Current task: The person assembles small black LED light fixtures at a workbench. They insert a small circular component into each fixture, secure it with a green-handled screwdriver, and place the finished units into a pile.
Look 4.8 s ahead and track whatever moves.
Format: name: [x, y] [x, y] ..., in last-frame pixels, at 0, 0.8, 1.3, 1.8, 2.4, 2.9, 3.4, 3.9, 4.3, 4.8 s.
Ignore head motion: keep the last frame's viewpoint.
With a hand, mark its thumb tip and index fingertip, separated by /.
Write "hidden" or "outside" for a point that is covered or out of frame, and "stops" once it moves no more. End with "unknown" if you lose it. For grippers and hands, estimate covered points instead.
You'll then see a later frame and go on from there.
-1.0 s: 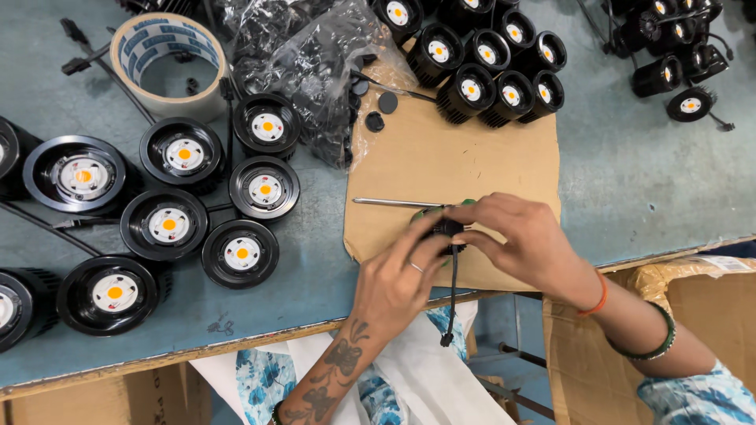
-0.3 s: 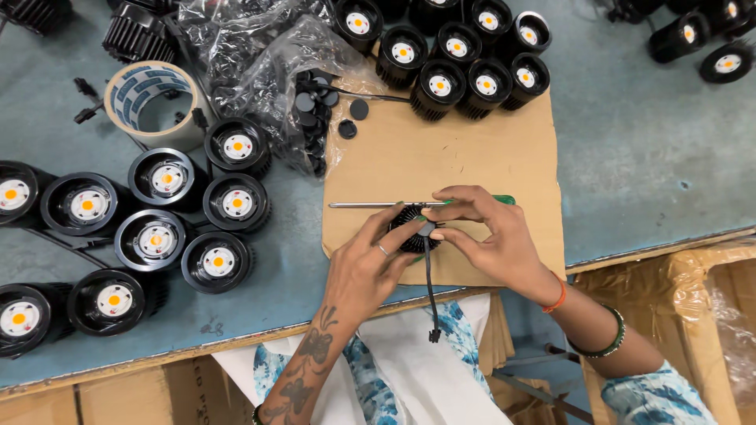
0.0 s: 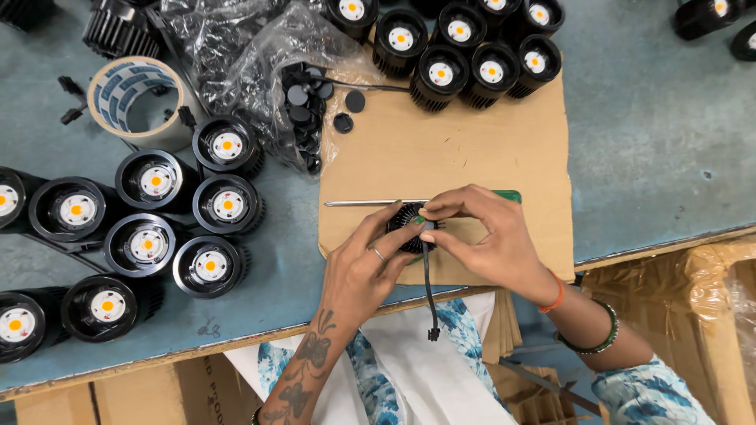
black finned LED fixture with cable: [412, 228] [416, 228] [418, 225] [422, 221] [425, 219] [427, 217] [429, 217] [430, 216] [433, 214] [426, 218]
green-handled screwdriver: [422, 201] [420, 201] [619, 134] [634, 178] [624, 202] [632, 191] [634, 190] [631, 180] [608, 177] [494, 183]
small round dark cap: [426, 226] [421, 224] [424, 220] [428, 216] [431, 213] stops
left hand: [413, 259]/[417, 220] [415, 260]/[414, 227] [421, 256]/[417, 227] [426, 250]/[423, 221] [428, 248]/[428, 216] [430, 246]/[428, 215] [431, 247]/[427, 214] [431, 244]/[429, 212] [434, 244]/[431, 211] [436, 245]/[398, 171]
right hand: [428, 236]/[432, 210] [458, 222]/[461, 190] [573, 174]/[570, 133] [580, 161]/[548, 219] [537, 191]/[503, 230] [532, 196]/[534, 220] [556, 187]/[550, 221] [526, 185]/[528, 217] [483, 186]/[498, 220] [526, 177]/[532, 215]

